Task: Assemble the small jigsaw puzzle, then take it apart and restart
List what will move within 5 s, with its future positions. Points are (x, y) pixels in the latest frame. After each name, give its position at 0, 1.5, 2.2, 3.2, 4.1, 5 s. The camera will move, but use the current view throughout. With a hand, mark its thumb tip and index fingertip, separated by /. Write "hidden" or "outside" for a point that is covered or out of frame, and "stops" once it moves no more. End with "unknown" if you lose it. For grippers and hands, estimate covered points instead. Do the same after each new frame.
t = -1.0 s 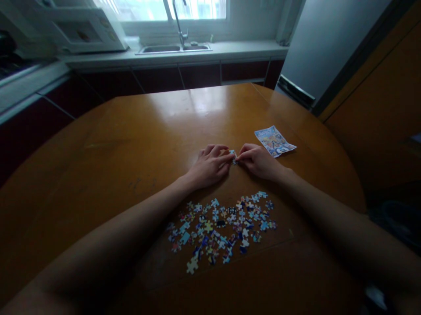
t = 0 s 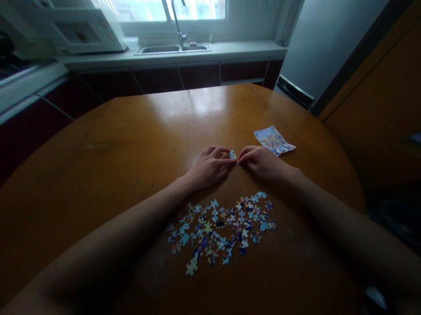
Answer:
blue and purple jigsaw piece: (268, 206) (267, 195) (265, 194) (234, 163) stops
right hand: (246, 161)/(238, 168) (276, 192)/(272, 193) (272, 195)/(270, 197) (236, 164)/(236, 162) (237, 168)/(236, 166) (237, 167)/(236, 166)

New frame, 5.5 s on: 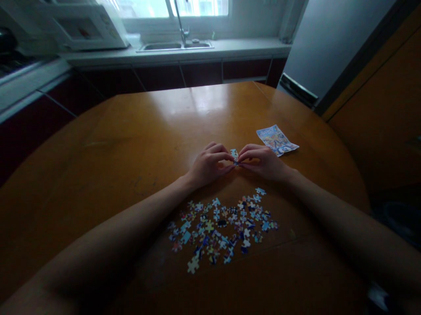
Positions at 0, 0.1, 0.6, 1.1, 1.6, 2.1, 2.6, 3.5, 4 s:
left hand: (235, 166)/(235, 163) (235, 166)/(234, 164) (234, 165)/(237, 164) (233, 166)/(241, 164) (234, 167)/(241, 165) (233, 167)/(242, 166) (231, 163)/(238, 163) (229, 164)/(238, 164) (227, 161)/(233, 160)

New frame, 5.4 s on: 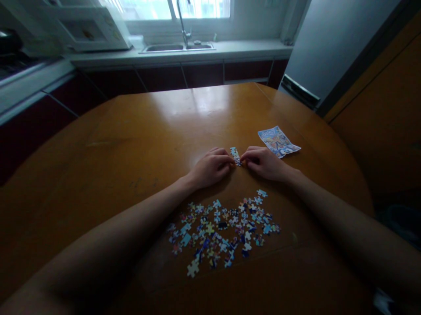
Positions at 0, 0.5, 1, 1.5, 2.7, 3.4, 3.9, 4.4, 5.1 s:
pale pink patterned jigsaw piece: (248, 201) (248, 201) (248, 201) (248, 201) hidden hidden hidden (238, 160) (237, 160)
right hand: (247, 163)/(240, 164) (247, 164)/(240, 169) (246, 164)/(240, 169) (247, 164)/(240, 169) (250, 200)/(248, 206) (248, 199)/(247, 206) (251, 201)/(251, 210) (238, 161)/(241, 156) (238, 158)/(238, 159)

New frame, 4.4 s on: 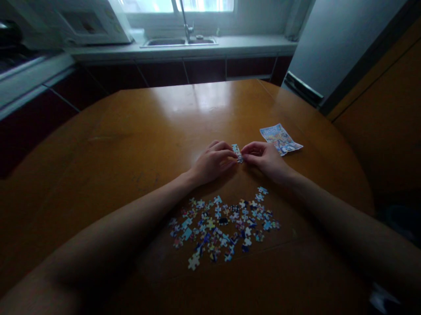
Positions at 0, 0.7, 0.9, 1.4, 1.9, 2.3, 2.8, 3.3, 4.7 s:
right hand: (240, 158)/(242, 153) (239, 155)/(239, 156) (246, 150)/(244, 150) (245, 151)/(241, 150) (243, 155)/(240, 154) (241, 161)/(237, 155) (243, 161)/(240, 162) (243, 165)/(243, 169) (251, 160)/(246, 162)

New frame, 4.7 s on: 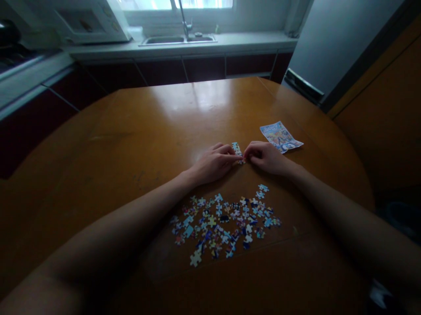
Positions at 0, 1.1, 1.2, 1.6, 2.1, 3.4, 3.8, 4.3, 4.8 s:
right hand: (252, 158)/(246, 160) (248, 160)/(246, 161) (247, 160)/(246, 162) (246, 162)/(245, 163) stops

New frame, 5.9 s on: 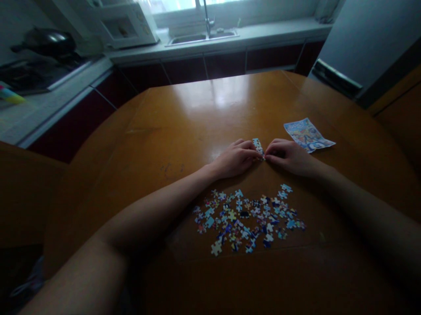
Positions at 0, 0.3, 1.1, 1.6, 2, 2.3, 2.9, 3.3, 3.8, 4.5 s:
right hand: (266, 157)/(266, 160) (266, 157)/(267, 160) (267, 158)/(267, 160) (265, 158)/(267, 160) (266, 158)/(267, 160) (266, 158)/(267, 160) (265, 158)/(267, 160) (265, 158)/(264, 157) (265, 158)/(264, 158) (265, 155)/(263, 151)

